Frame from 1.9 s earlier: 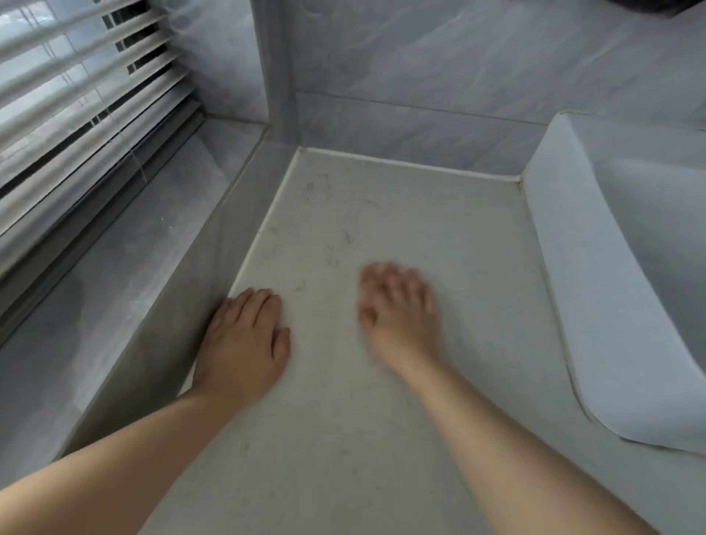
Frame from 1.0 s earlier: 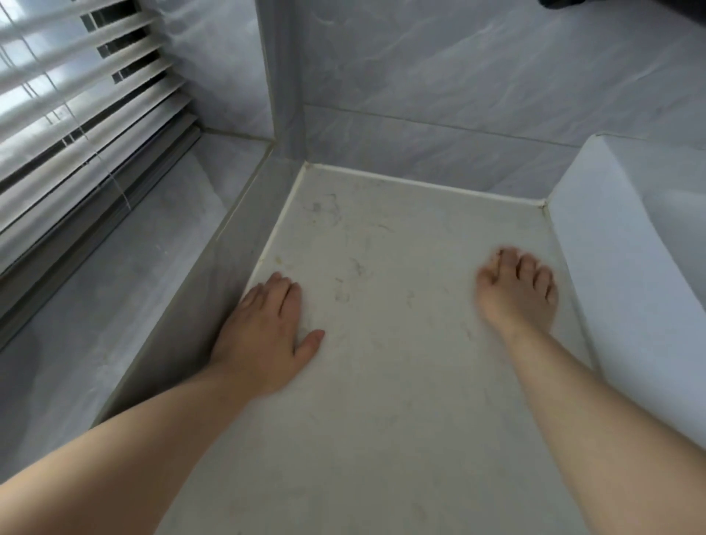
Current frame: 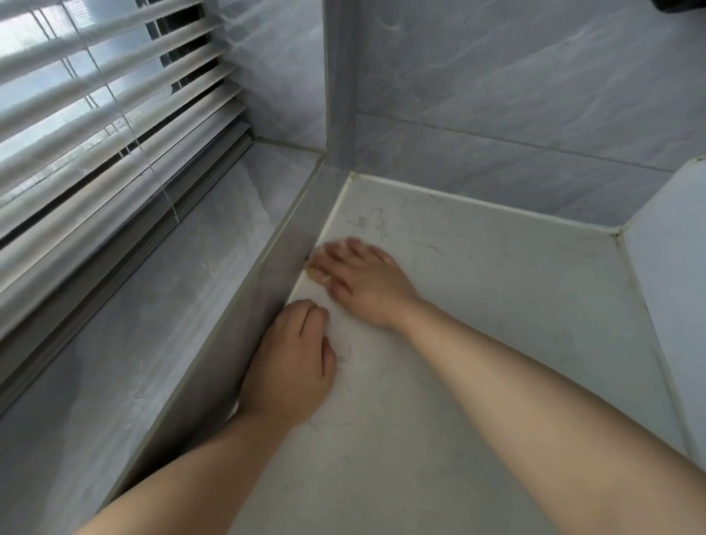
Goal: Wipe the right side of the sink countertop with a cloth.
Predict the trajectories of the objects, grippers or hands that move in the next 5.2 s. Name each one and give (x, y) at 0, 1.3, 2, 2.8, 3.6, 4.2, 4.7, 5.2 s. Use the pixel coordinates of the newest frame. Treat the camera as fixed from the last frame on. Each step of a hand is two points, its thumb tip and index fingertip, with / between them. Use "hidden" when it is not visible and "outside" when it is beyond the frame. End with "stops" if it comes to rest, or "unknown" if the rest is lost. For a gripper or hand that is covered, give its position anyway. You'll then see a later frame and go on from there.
small pink patterned cloth: (316, 263) (577, 242) (582, 275) (434, 254) (572, 365) (472, 383) (497, 419) (470, 511)
left hand: (322, 337)/(320, 321) (339, 341)/(326, 307) (339, 341)/(325, 308) (334, 338)/(312, 313) (345, 394)/(328, 326) (279, 487)/(269, 438) (264, 485)/(268, 441) outside/(285, 504)
right hand: (330, 266)/(318, 239) (567, 247)/(585, 235) (573, 286)/(587, 265) (440, 273)/(444, 242) (569, 390)/(582, 350) (483, 414)/(492, 365) (493, 466)/(494, 406) outside/(497, 497)

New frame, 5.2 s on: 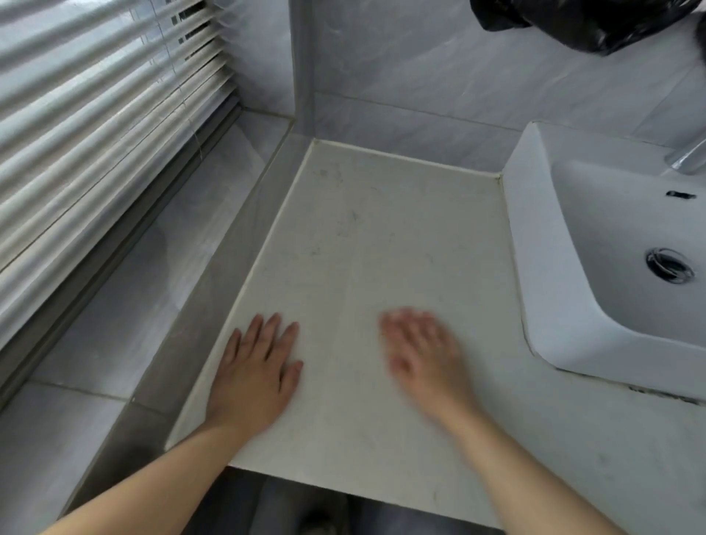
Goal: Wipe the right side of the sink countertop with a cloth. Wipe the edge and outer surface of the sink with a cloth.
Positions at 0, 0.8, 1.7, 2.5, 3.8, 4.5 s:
small pink patterned cloth: (394, 324) (347, 394) (501, 403) outside (634, 169) (606, 133)
left hand: (293, 361)/(285, 332) (295, 409)/(287, 373) (411, 428)/(417, 412) outside (624, 144)/(604, 124) (554, 169)/(529, 156)
right hand: (409, 352)/(410, 319) (341, 444)/(347, 394) (512, 421)/(495, 402) outside (666, 150)/(669, 142) (586, 139)/(561, 140)

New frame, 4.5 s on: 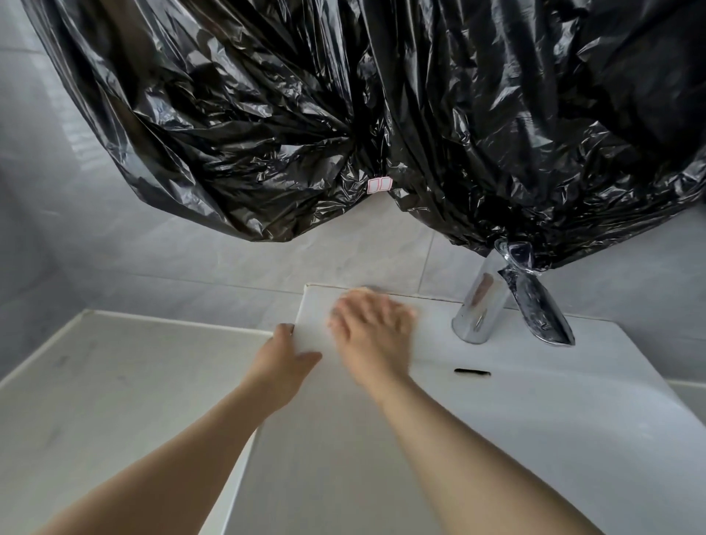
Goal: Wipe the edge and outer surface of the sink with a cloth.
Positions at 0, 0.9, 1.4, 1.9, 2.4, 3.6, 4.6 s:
small pink patterned cloth: (373, 300) (414, 300) (406, 303) (390, 303) (491, 346) (597, 318) (613, 348)
left hand: (316, 349)/(295, 330) (317, 348)/(296, 339) (316, 353)/(295, 342) (315, 353)/(292, 343) (323, 362)/(349, 316) (488, 386)/(459, 319) (564, 386)/(532, 361)
right hand: (335, 316)/(337, 305) (378, 307)/(387, 288) (402, 307)/(410, 288) (380, 310)/(393, 289) (477, 353)/(486, 347) (595, 332)/(590, 311) (618, 347)/(609, 349)

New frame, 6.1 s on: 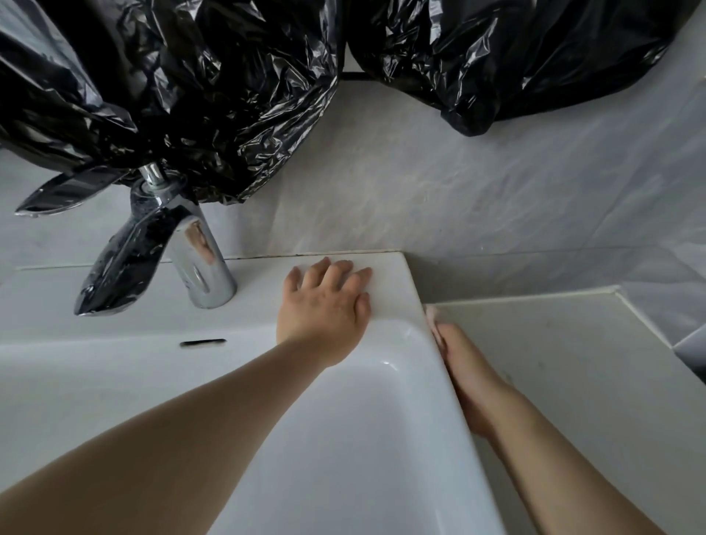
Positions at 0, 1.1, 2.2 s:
small pink patterned cloth: (432, 320) (430, 294) (420, 309)
left hand: (363, 287)/(366, 259) (400, 291)/(372, 258) (398, 292)/(373, 260)
right hand: (422, 313)/(414, 354) (435, 289)/(386, 303) (416, 316)/(396, 309)

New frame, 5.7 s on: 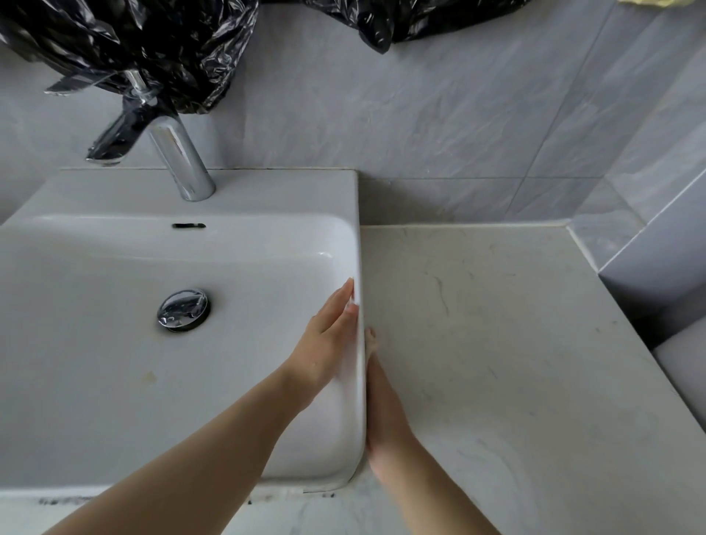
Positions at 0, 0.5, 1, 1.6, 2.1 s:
small pink patterned cloth: hidden hidden (363, 419) (356, 458) (330, 477)
left hand: (355, 301)/(355, 276) (355, 331)/(354, 299) (352, 360)/(352, 322) (355, 390)/(361, 345) (304, 454)/(301, 461)

